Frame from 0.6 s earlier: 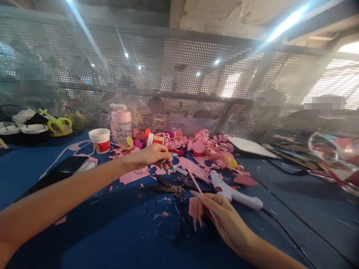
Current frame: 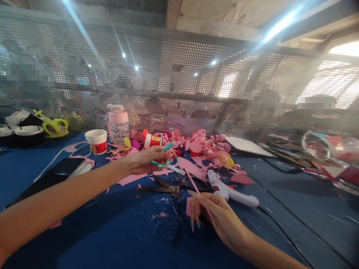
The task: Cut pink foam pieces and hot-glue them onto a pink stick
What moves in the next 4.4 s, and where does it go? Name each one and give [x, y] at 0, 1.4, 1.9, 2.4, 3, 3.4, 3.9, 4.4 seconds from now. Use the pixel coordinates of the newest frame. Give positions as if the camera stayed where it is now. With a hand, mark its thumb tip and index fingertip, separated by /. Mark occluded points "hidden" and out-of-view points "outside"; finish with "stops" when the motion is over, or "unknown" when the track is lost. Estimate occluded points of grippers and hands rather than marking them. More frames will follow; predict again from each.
white hot glue gun: [227, 191] [227, 191] [221, 188] [221, 176] [214, 187] [209, 193] [209, 193] [212, 187]
long thin pink strip: [200, 196] [229, 193] [239, 187] [255, 178] [248, 186] [244, 191] [244, 191] [245, 186]
small teal and pink craft piece: [165, 157] [175, 181] [175, 172] [177, 174] [178, 186] [178, 185] [178, 185] [178, 182]
left hand: [170, 153]/[173, 155] [177, 176]/[176, 171] [173, 170]/[175, 164] [174, 176]/[173, 168] [178, 185]/[175, 176] [178, 185]/[174, 176] [178, 185]/[175, 176] [177, 180]/[174, 174]
right hand: [196, 192]/[199, 217] [241, 203]/[231, 186] [233, 198]/[227, 188] [219, 193]/[216, 189] unknown

